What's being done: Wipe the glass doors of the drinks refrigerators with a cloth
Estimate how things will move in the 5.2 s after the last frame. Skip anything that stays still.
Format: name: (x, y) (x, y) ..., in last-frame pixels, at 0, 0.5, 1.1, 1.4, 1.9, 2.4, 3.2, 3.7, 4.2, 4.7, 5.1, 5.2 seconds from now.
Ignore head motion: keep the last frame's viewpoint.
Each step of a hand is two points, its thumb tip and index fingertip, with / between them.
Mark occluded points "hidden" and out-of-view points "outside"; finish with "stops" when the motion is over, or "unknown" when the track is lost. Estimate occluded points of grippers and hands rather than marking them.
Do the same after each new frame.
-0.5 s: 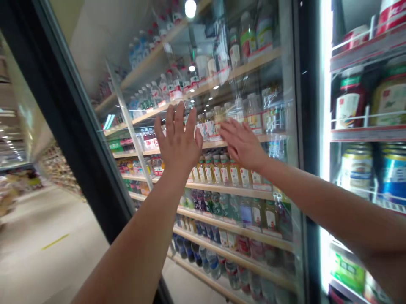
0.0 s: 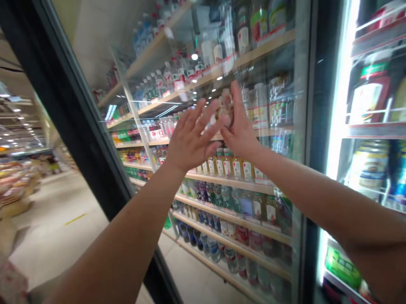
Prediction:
patterned beige cleaning cloth: (226, 107) (194, 116) (167, 136) (156, 132) (178, 162) (176, 207) (195, 208) (206, 209) (197, 210) (270, 120) (251, 118) (248, 117)
left hand: (219, 141)/(223, 114) (198, 126)/(206, 113) (181, 155)/(189, 136) (182, 155)/(192, 133) (181, 176)/(189, 156) (182, 221)/(194, 203) unknown
right hand: (220, 123)/(231, 83) (241, 127)/(238, 102) (236, 138)/(231, 115) (237, 139)/(232, 115) (240, 141)/(237, 114) (243, 141)/(239, 114) (250, 145)/(249, 118) (231, 203)/(226, 172) (210, 232)/(192, 222) (270, 125)/(270, 103) unknown

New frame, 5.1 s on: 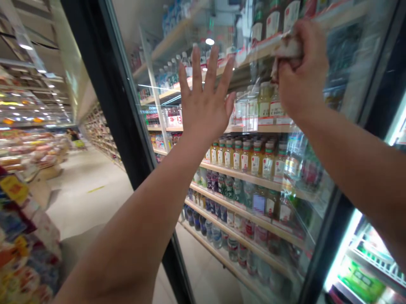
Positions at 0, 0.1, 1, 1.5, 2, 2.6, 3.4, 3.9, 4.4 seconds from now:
patterned beige cleaning cloth: (302, 105) (298, 104) (253, 92) (252, 101) (284, 79) (301, 78) (299, 81) (294, 83) (283, 92)
left hand: (232, 96)/(229, 62) (231, 97)/(230, 61) (234, 98)/(236, 58) (235, 94)/(237, 58) (232, 100)/(239, 56) (236, 95)/(237, 56) (238, 94)/(236, 57) (229, 102)/(235, 58) (231, 102)/(243, 59)

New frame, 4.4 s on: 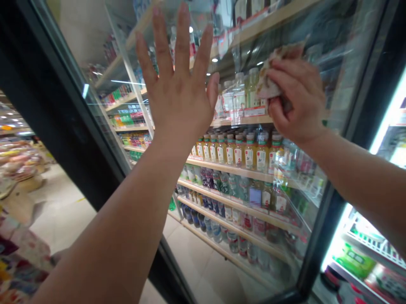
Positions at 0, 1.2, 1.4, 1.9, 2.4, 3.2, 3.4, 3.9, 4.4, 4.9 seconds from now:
patterned beige cleaning cloth: (275, 73) (253, 84) (243, 91) (185, 94) (186, 95) (187, 98) (182, 104) (187, 95) (210, 74) (241, 71)
left hand: (213, 90)/(223, 29) (206, 91)/(203, 48) (204, 93)/(200, 54) (172, 97)/(173, 66) (170, 99)/(170, 68) (171, 101)/(169, 68) (170, 100)/(168, 68) (171, 99)/(167, 65) (175, 101)/(167, 59) (191, 98)/(183, 48)
right hand: (276, 97)/(273, 64) (249, 107)/(241, 73) (242, 110)/(233, 82) (192, 110)/(176, 84) unknown

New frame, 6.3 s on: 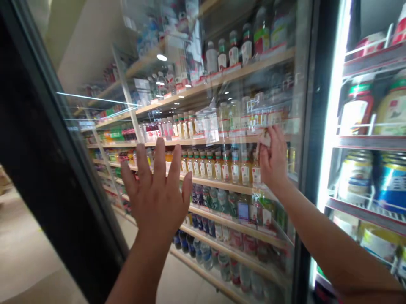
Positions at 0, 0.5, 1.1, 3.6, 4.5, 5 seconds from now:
patterned beige cleaning cloth: (266, 139) (261, 146) (241, 169) hidden (231, 86) (237, 85)
left hand: (191, 175)/(183, 144) (194, 180)/(186, 155) (192, 174)/(185, 151) (199, 107)/(197, 81) (200, 112)/(195, 85) (197, 110)/(192, 86)
right hand: (260, 152)/(266, 129) (257, 157)/(263, 135) (244, 175)/(240, 156) unknown

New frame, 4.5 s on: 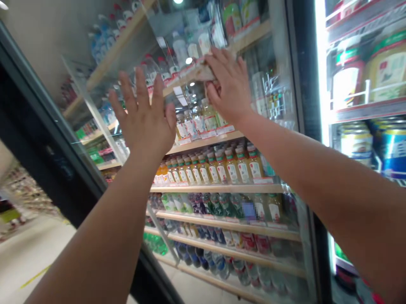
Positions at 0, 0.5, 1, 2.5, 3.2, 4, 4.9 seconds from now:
patterned beige cleaning cloth: (206, 70) (214, 67) (216, 71) (203, 99) (207, 98) (207, 86) (208, 105)
left hand: (174, 110)/(160, 76) (169, 108)/(154, 76) (161, 109)/(149, 75) (186, 122)/(169, 91) (196, 121)/(182, 90) (193, 125)/(178, 95) (193, 125)/(179, 94)
right hand: (211, 87)/(203, 60) (210, 82)/(205, 57) (214, 83)/(210, 57) (209, 113)/(188, 93) (210, 111)/(198, 86) (210, 103)/(195, 75) (214, 122)/(199, 97)

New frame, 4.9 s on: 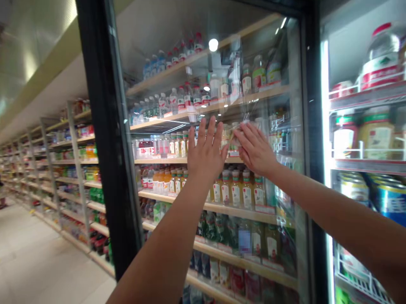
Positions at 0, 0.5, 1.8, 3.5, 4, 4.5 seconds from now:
patterned beige cleaning cloth: (241, 133) (251, 129) (231, 137) (243, 145) (246, 149) (236, 130)
left hand: (226, 145)/(223, 122) (232, 143)/(232, 118) (224, 145)/(219, 125) unknown
right hand: (242, 146)/(236, 127) (249, 142)/(249, 123) (234, 145)/(228, 126) (242, 155)/(244, 139) (241, 160)/(245, 143) (234, 146)/(238, 125)

